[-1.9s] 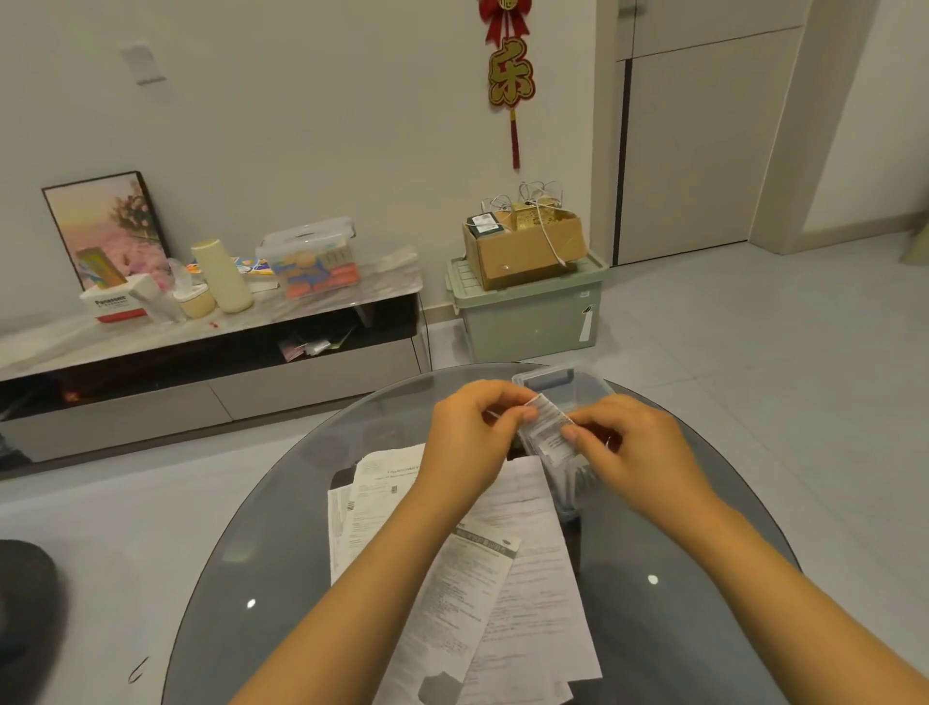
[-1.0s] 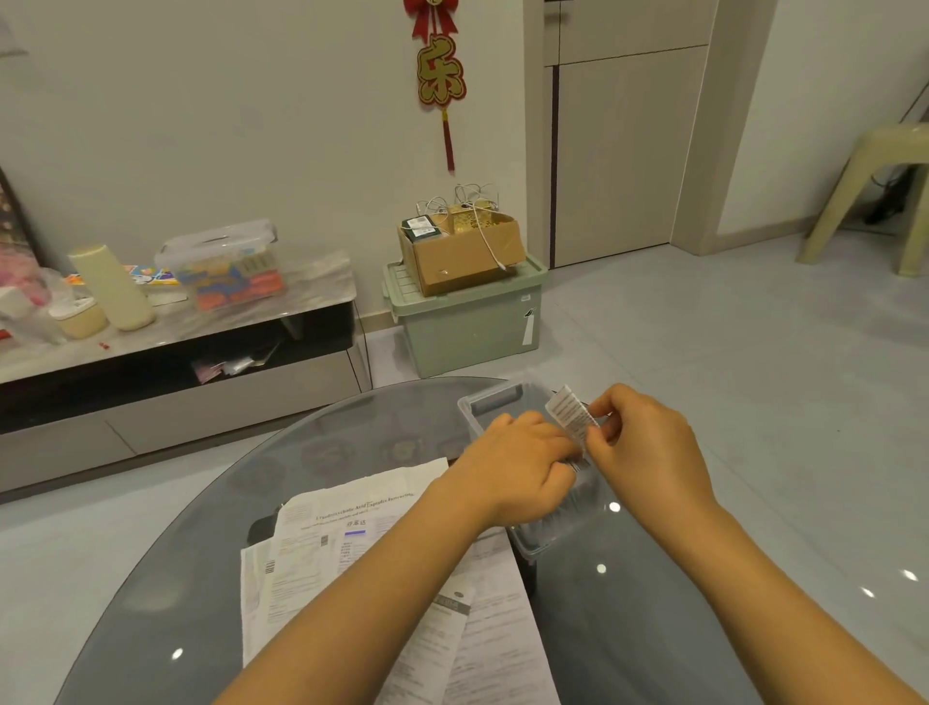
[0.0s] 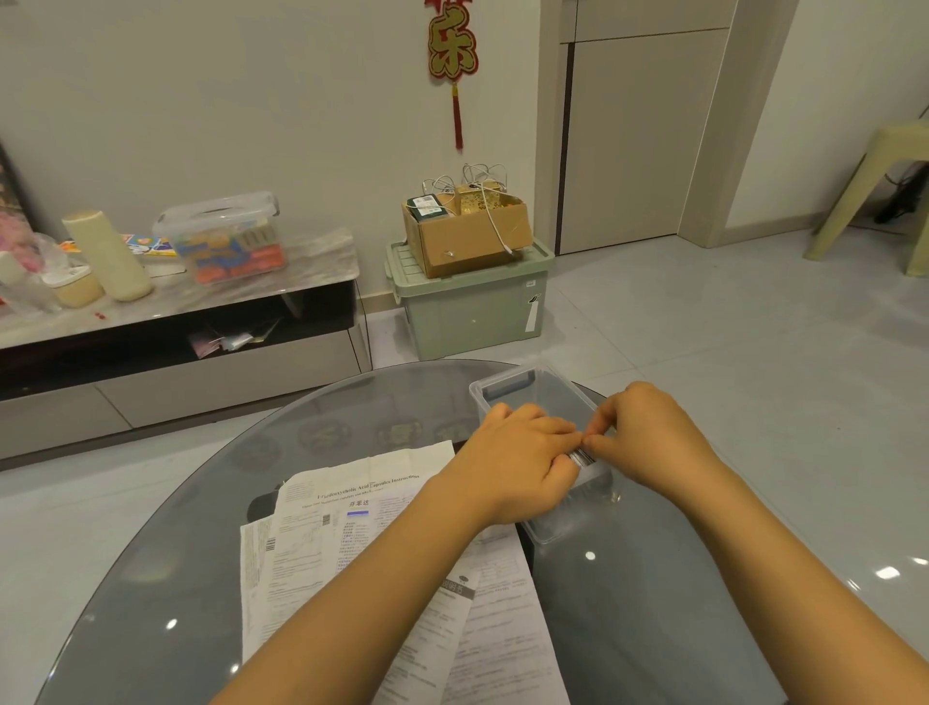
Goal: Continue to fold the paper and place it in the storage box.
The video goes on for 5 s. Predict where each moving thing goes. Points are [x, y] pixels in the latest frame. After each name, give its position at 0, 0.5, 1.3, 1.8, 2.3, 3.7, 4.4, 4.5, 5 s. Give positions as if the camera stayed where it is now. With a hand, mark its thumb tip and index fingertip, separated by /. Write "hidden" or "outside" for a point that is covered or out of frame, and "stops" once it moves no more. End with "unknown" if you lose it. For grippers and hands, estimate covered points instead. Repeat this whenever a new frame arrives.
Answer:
narrow leaflet with dark header: [436, 640] [436, 640] [416, 675] outside outside outside [380, 688] [380, 688] [377, 668]
left hand: [568, 449]/[590, 438] [561, 439]/[580, 419] [382, 697]/[408, 645] outside/[384, 685] outside outside outside/[378, 661] outside/[380, 656] [352, 663]/[362, 668]
right hand: [589, 431]/[589, 438] [596, 419]/[583, 413] [479, 605]/[463, 587] outside outside outside [382, 703]/[366, 642] [381, 697]/[366, 643] [391, 656]/[388, 652]

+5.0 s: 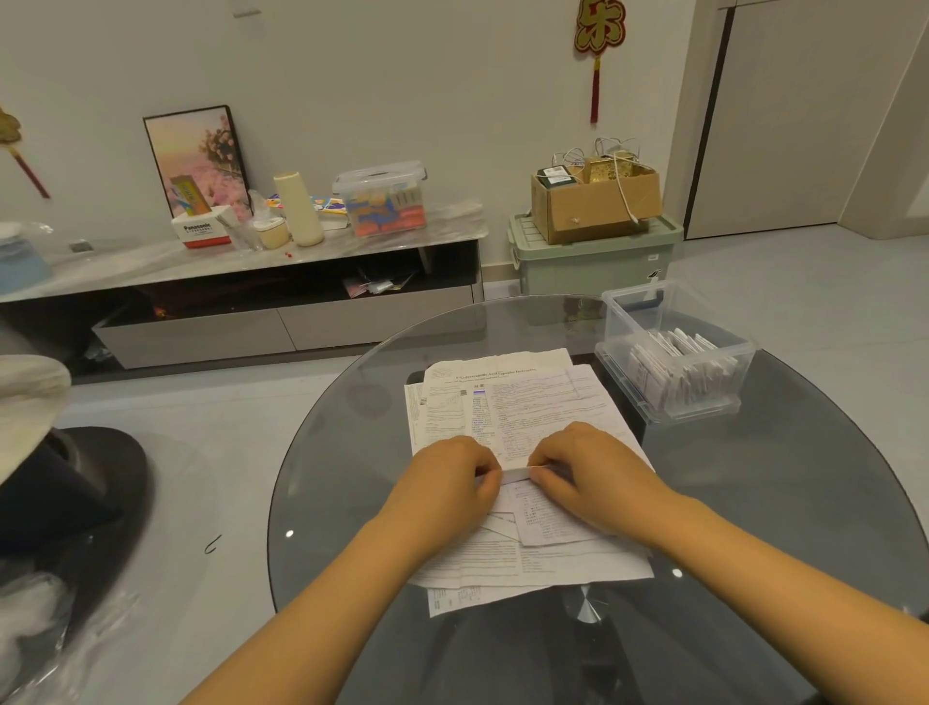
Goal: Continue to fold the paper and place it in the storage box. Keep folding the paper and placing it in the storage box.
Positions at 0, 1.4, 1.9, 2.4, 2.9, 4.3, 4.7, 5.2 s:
narrow leaflet with dark header: [514, 472] [539, 433] [551, 419] [584, 354] [670, 287] [710, 351] hidden hidden
left hand: [499, 459]/[502, 471] [536, 407]/[543, 407] [537, 408]/[549, 398] [562, 348]/[586, 339] [632, 284]/[658, 291] [706, 338]/[723, 340] [712, 334]/[722, 337] [663, 366]/[668, 351]
right hand: [527, 462]/[522, 466] [547, 412]/[536, 424] [556, 403]/[549, 402] [603, 356]/[587, 335] [688, 282]/[684, 273] [729, 331]/[725, 339] [749, 322]/[721, 325] [693, 347]/[676, 342]

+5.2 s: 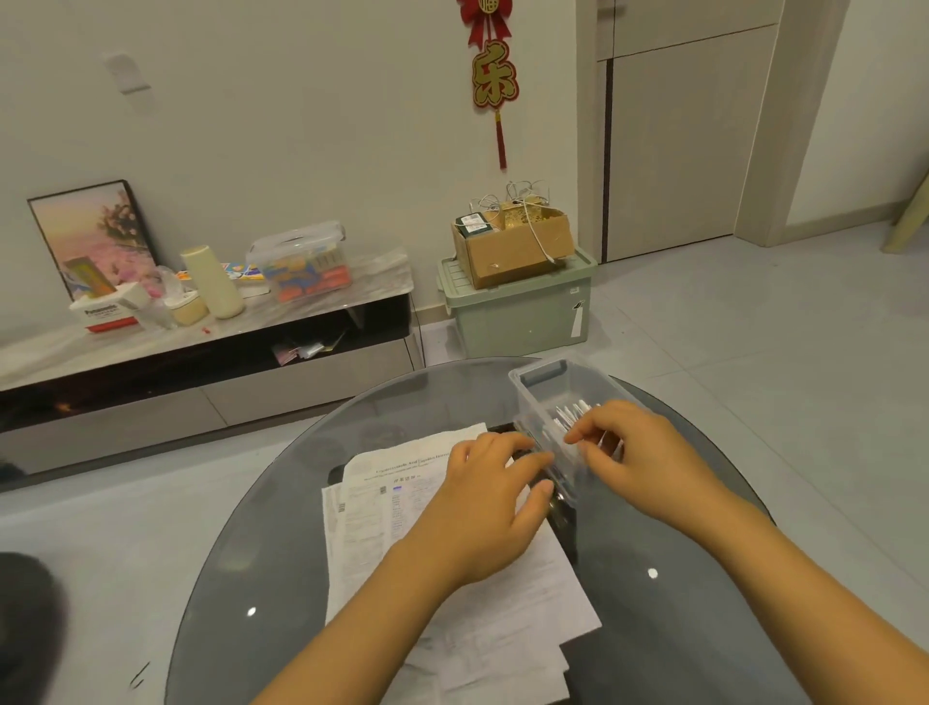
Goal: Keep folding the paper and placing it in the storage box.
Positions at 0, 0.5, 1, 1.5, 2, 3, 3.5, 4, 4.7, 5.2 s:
pale pink printed sheet: [520, 596] [520, 596] [484, 543] [490, 581] [489, 565] [503, 581] [494, 564] [487, 559] [496, 581] [504, 586]
left hand: [552, 472]/[560, 446] [495, 651]/[495, 554] [488, 648]/[500, 567] [459, 600]/[469, 593] [424, 526]/[430, 535] [483, 651]/[479, 554] [454, 580]/[460, 586] [474, 575]/[460, 510] [438, 581]/[463, 541] [504, 593]/[501, 568]
right hand: [581, 441]/[564, 439] [518, 599]/[496, 566] [524, 658]/[486, 584] [506, 577]/[507, 581] [507, 544]/[506, 500] [519, 602]/[481, 542] [498, 563]/[510, 562] [476, 572]/[477, 512] [521, 573]/[500, 572] [515, 570]/[484, 568]

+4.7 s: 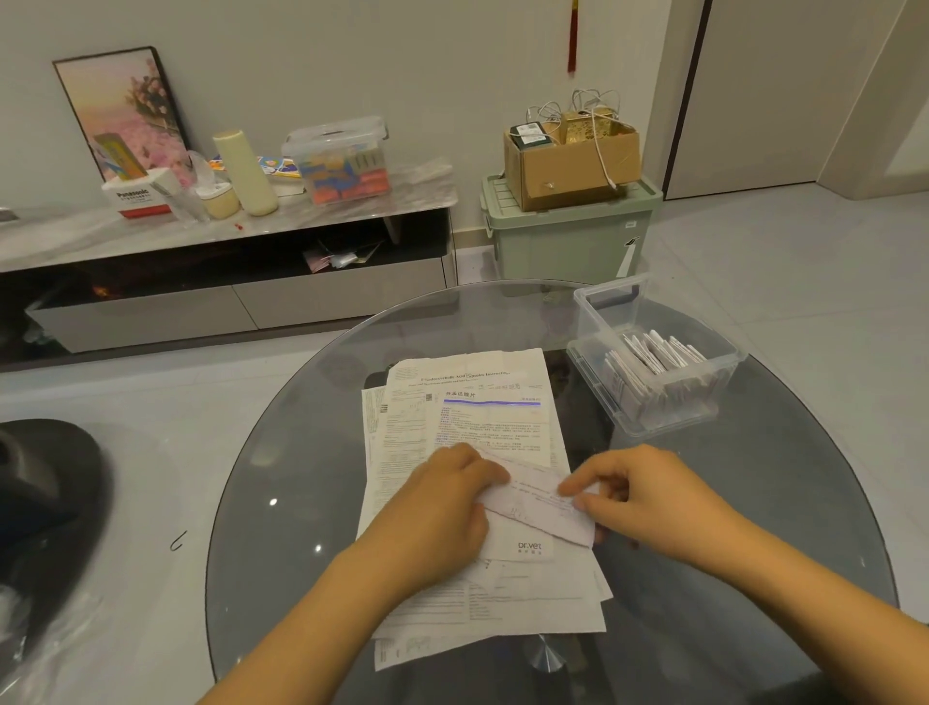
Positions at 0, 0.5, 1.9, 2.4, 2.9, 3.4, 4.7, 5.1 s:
pale pink printed sheet: [534, 500] [547, 507] [511, 498] [500, 488] [483, 469] [506, 468] [702, 300] [710, 316]
left hand: [485, 491]/[512, 456] [561, 511]/[554, 487] [514, 488]/[511, 466] [516, 476]/[499, 482] [481, 465]/[478, 438] [500, 459]/[490, 452] [672, 323]/[694, 326] [709, 333]/[695, 360]
right hand: [575, 494]/[553, 490] [575, 490]/[544, 483] [525, 491]/[495, 465] [513, 477]/[500, 471] [500, 467]/[487, 429] [512, 456]/[517, 455] [723, 301]/[721, 301] [722, 311]/[726, 320]

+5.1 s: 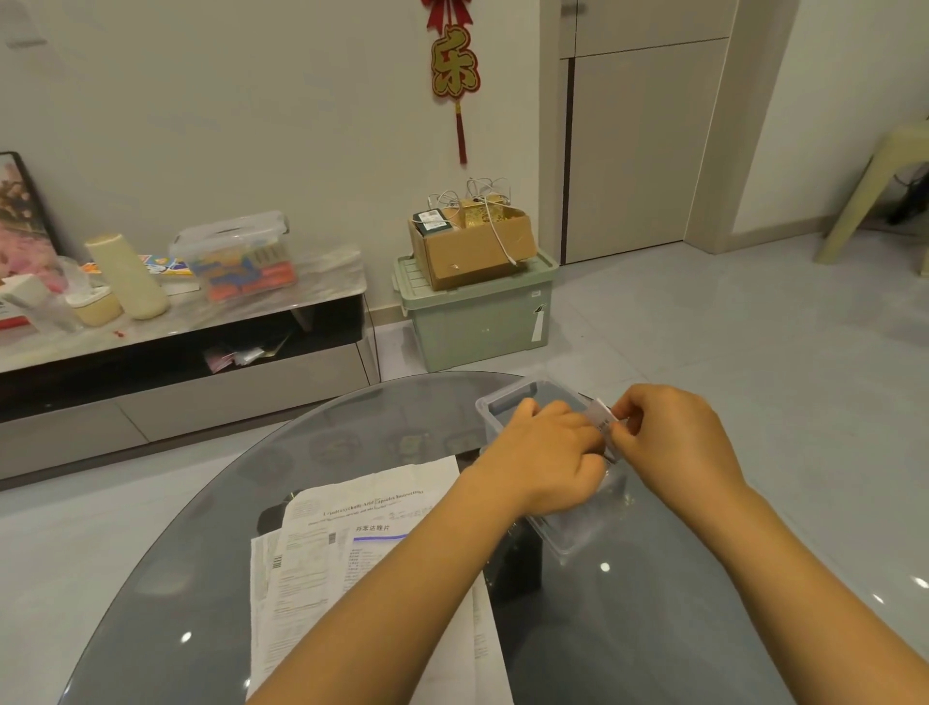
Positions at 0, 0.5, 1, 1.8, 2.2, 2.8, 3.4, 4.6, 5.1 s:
pale pink printed sheet: [601, 417] [592, 449] hidden hidden hidden hidden hidden hidden hidden
white leaflet with blue stripe: [443, 654] [443, 654] [443, 654] [443, 654] [443, 654] [398, 652] [395, 651] outside [396, 660]
left hand: [598, 446]/[596, 460] [580, 459]/[593, 454] [591, 457]/[609, 443] [435, 686]/[438, 595] outside/[416, 612] outside/[394, 672] [367, 693]/[358, 599] [349, 688]/[382, 669] [391, 691]/[373, 676]
right hand: [610, 412]/[616, 420] [608, 424]/[599, 420] [626, 427]/[604, 433] [487, 575]/[470, 561] [445, 697]/[423, 641] [458, 637]/[449, 646] [425, 666]/[423, 550] outside [433, 654]/[445, 640]

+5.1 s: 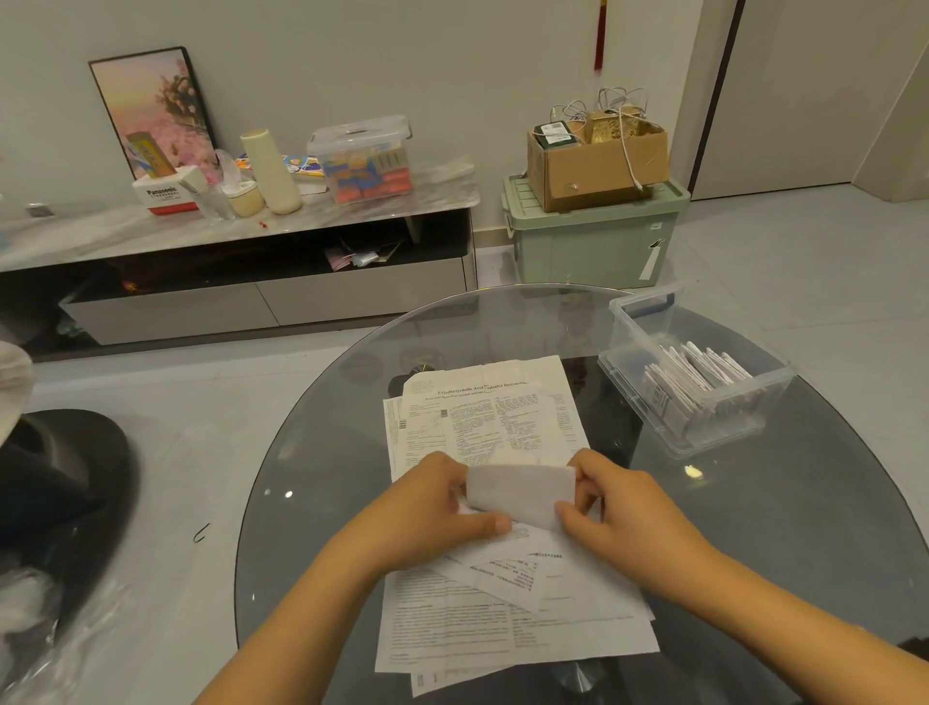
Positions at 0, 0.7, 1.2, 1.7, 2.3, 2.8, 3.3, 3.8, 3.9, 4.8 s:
white leaflet with blue stripe: [520, 496] [529, 490] [540, 523] [524, 499] [514, 488] [535, 469] [638, 355] [776, 272] [772, 283] [744, 354]
left hand: [514, 517]/[498, 504] [492, 494]/[486, 470] [558, 566]/[539, 494] [532, 500]/[525, 490] [516, 508]/[499, 458] [519, 463]/[515, 470] [591, 363]/[595, 364] [696, 321]/[708, 313] [719, 331]/[735, 328] [735, 357]/[740, 349]
right hand: [549, 501]/[561, 493] [554, 513]/[538, 465] [553, 532]/[544, 517] [540, 482]/[528, 479] [533, 477]/[521, 426] [553, 457]/[563, 465] [628, 373]/[625, 386] [780, 295]/[780, 295] [784, 303]/[780, 305] [755, 345]/[748, 341]

